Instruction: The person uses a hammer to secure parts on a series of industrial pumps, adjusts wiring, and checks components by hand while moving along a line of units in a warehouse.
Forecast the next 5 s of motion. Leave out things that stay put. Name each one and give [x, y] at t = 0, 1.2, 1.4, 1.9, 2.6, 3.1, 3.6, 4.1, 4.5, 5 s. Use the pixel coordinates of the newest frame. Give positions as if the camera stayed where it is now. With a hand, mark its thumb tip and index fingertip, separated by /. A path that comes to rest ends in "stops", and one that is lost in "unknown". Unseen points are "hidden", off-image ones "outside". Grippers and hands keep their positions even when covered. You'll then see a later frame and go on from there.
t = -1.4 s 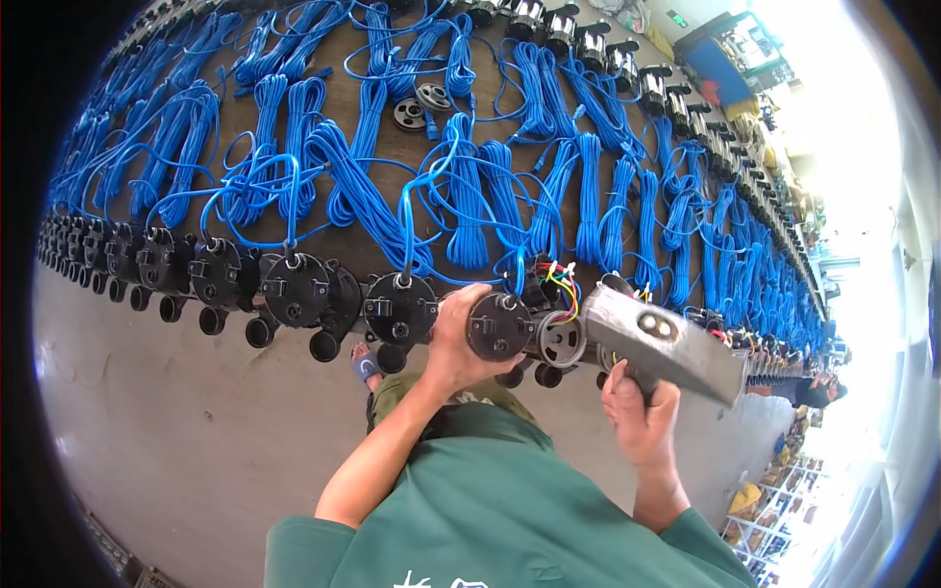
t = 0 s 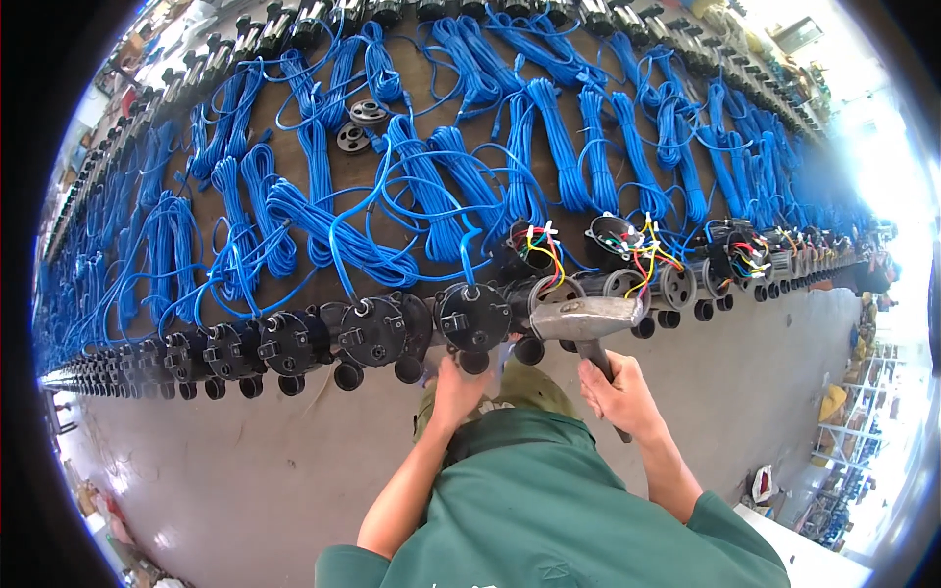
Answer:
steel hammer with dark handle: [588, 335] [536, 408] [529, 408] [528, 426] [526, 402] [532, 415] [546, 426] [556, 397] [582, 349] [477, 341]
black pump cap with blue cable: [473, 316] [465, 336] [468, 334] [466, 334] [467, 336] [469, 334] [468, 335] [471, 335] [469, 326] [488, 312]
left hand: [490, 370]/[462, 346] [484, 357]/[473, 337] [490, 361]/[478, 337] [490, 358]/[476, 333] [492, 358]/[477, 341] [500, 365]/[482, 343] [496, 363]/[481, 345] [491, 385]/[466, 378] [498, 357]/[480, 333] [497, 359]/[488, 347]
right hand: [577, 364]/[582, 384] [546, 417]/[553, 403] [542, 419]/[552, 402] [549, 414]/[558, 406] [534, 400]/[543, 402] [538, 421]/[545, 414] [539, 410]/[555, 409] [562, 412]/[567, 406] [563, 382]/[564, 372] [505, 369]/[512, 360]

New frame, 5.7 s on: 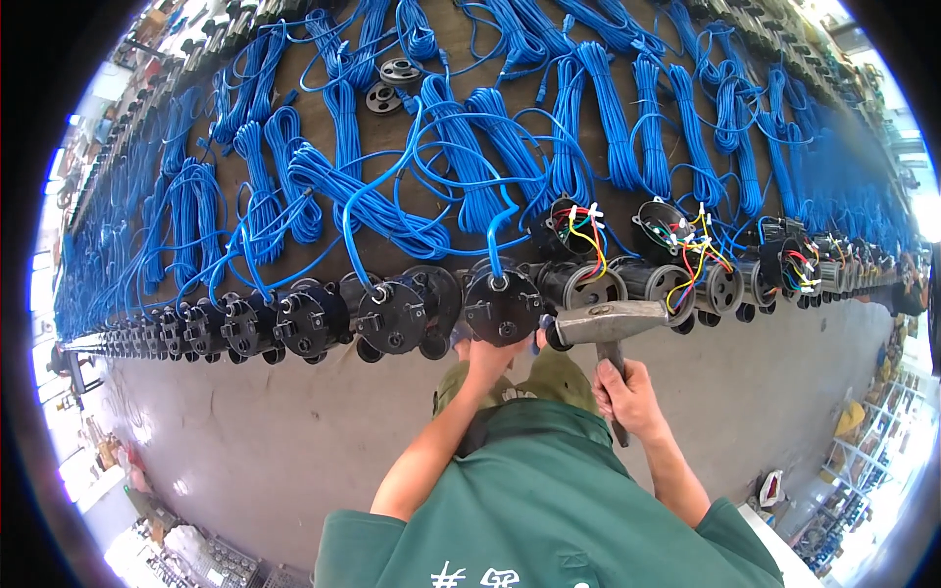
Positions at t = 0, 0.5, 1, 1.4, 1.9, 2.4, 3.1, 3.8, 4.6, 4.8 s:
steel hammer with dark handle: [609, 335] [590, 340] [724, 336] [722, 297] [741, 302] [741, 302] [741, 302] [741, 302] [741, 302] [736, 293]
black pump cap with blue cable: [572, 226] [572, 226] [572, 226] [563, 225] [595, 185] [621, 209] [620, 258] [617, 269] [602, 284] [588, 288]
left hand: [526, 345]/[514, 323] [520, 339]/[509, 308] [530, 385]/[519, 382] [550, 205]/[542, 193] [583, 186]/[587, 158] [577, 218]/[596, 220] [600, 290]/[580, 252] [607, 303]/[570, 263] [607, 286]/[573, 244] [589, 288]/[572, 257]
right hand: [598, 362]/[599, 390] [590, 360]/[596, 388] [704, 356]/[709, 371] [722, 320]/[738, 314] [734, 280]/[714, 262] [633, 159]/[604, 166] [621, 196]/[607, 219] [626, 213]/[614, 227] [622, 264]/[611, 236] [755, 284]/[767, 271]

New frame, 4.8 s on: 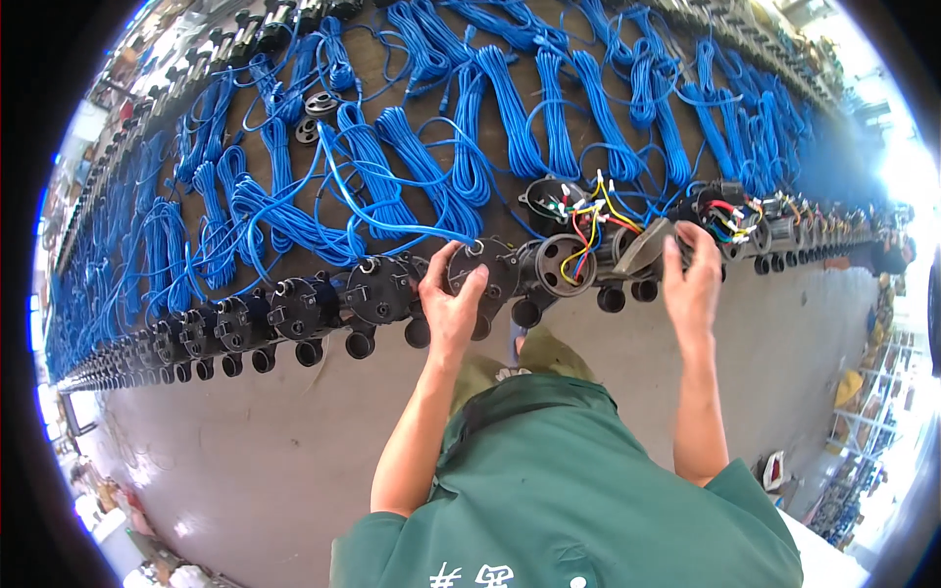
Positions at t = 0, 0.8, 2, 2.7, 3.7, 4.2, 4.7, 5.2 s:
steel hammer with dark handle: [654, 256] [658, 261] [657, 261] [574, 282] [619, 278] [484, 290] [554, 266] [486, 282]
black pump cap with blue cable: [482, 272] [481, 290] [480, 290] [479, 295] [501, 282] [511, 271] [511, 268] [500, 271]
left hand: [479, 270]/[464, 244] [480, 281]/[469, 246] [482, 280]/[456, 242] [481, 283]/[463, 243] [518, 303]/[473, 243] [517, 298]/[476, 237] [517, 293]/[474, 236] [512, 302]/[473, 241]
right hand: [669, 241]/[683, 226] [461, 323]/[474, 314] [668, 300]/[681, 300] [567, 334]/[577, 338] [582, 312]/[593, 300] [526, 318]/[538, 300] [576, 307]/[591, 287] [525, 326]/[541, 312]

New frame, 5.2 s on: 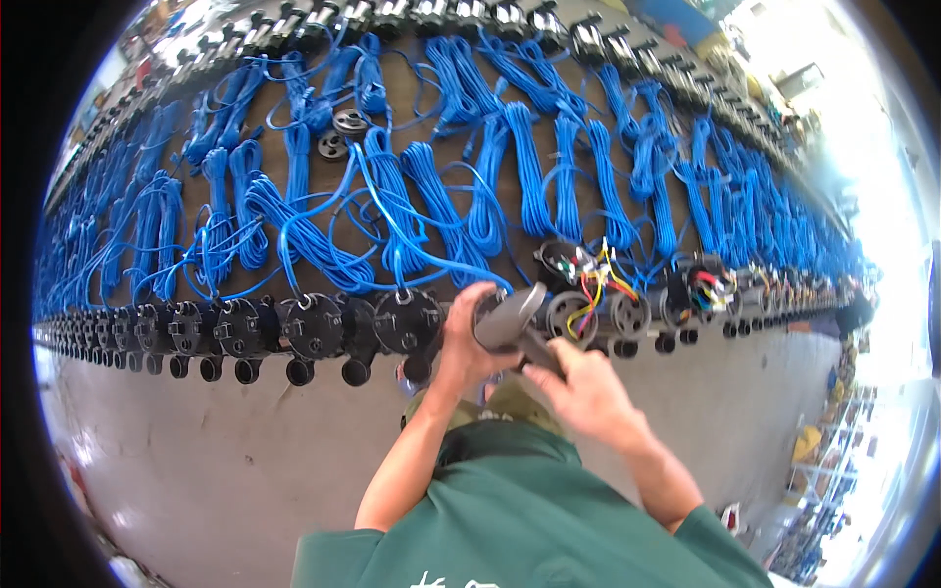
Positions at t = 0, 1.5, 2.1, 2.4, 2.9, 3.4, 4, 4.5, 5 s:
steel hammer with dark handle: [518, 329] [593, 322] [580, 362] [560, 358] [567, 375] [519, 431] [540, 431] [556, 405] [539, 411]
black pump cap with blue cable: [497, 319] [486, 326] [469, 340] stops
left hand: [514, 349]/[487, 289] [510, 345]/[472, 287] [490, 368]/[481, 347] [487, 367]/[481, 346] [489, 370]/[483, 347] [488, 371]/[476, 349] [490, 375]/[476, 354] stops
right hand: [537, 371]/[549, 360] [582, 360]/[587, 365] [579, 383]/[581, 403] [561, 382]/[568, 399] [561, 401]/[563, 416] [541, 420]/[547, 406] [547, 426]/[557, 421] [557, 423]/[563, 421] [544, 424]/[554, 418]

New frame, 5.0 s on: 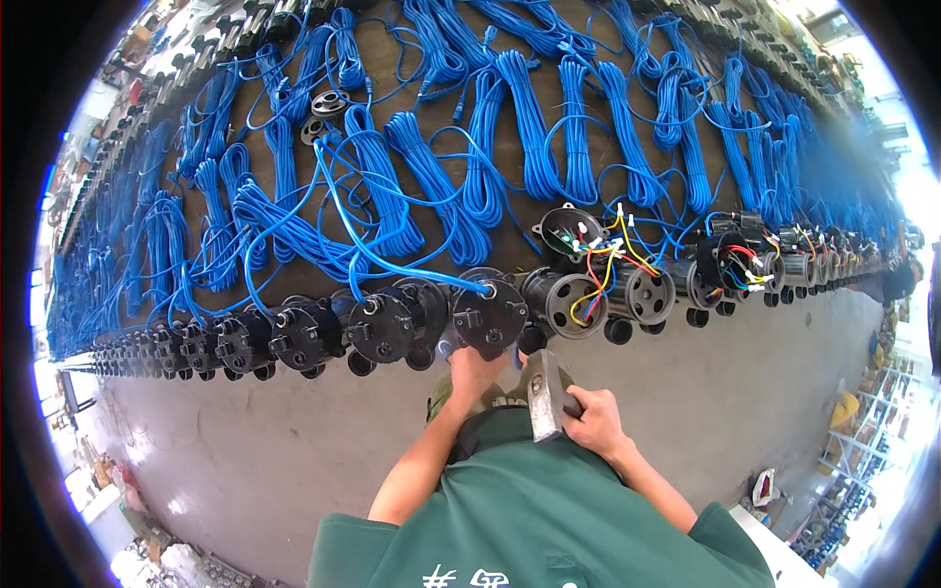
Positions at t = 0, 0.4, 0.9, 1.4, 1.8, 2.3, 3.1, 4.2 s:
steel hammer with dark handle: [551, 397] [533, 377] [568, 390] [576, 403] [568, 353] [645, 408] [567, 347] [642, 354]
black pump cap with blue cable: [487, 310] [489, 305] [490, 316] [507, 310] [509, 306] [503, 305] [482, 321] [481, 314]
left hand: [505, 356]/[493, 334] [509, 353]/[492, 338] [518, 360]/[448, 291] [520, 329]/[478, 274] [519, 331]/[478, 274] [508, 356]/[462, 306] [506, 341]/[495, 321] [504, 347]/[494, 330]
right hand: [556, 411]/[568, 405] [553, 397]/[561, 387] [563, 416]/[580, 411] [533, 415]/[532, 419] [538, 397]/[536, 409] [586, 417]/[585, 413] [563, 377]/[571, 393] [617, 381]/[619, 393]

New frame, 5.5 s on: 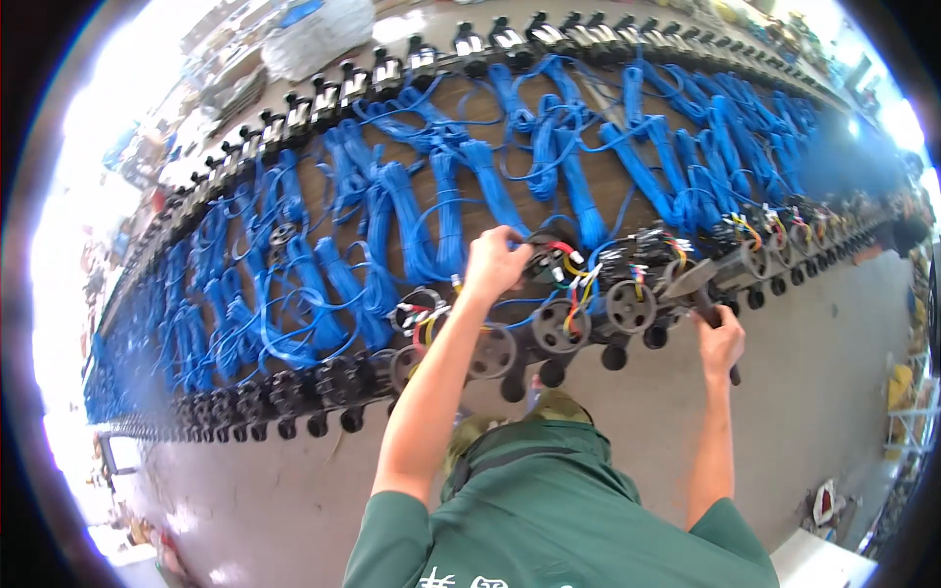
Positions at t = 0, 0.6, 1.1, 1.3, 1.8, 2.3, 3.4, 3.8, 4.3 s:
black pump cap with blue cable: [419, 313] [426, 308] [380, 326] [397, 331] [428, 334] [430, 347] [398, 384] [394, 373] [410, 372]
black pump cap with colored wires: [547, 260] [514, 292] stops
left hand: [520, 250]/[513, 254] [416, 302]/[422, 302] [389, 330]/[372, 291] [402, 335]/[375, 290] [439, 351]/[433, 350] [439, 365]/[426, 350] [450, 395]/[396, 370] [409, 355]/[400, 329] [456, 393]/[401, 345]
right hand: [691, 312]/[709, 307] [461, 321]/[465, 314] [419, 241]/[399, 290] [406, 271]/[415, 294] [416, 273]/[422, 300] [427, 269]/[442, 293] [393, 318]/[415, 323] [388, 339]/[398, 335] [387, 353]/[393, 349]

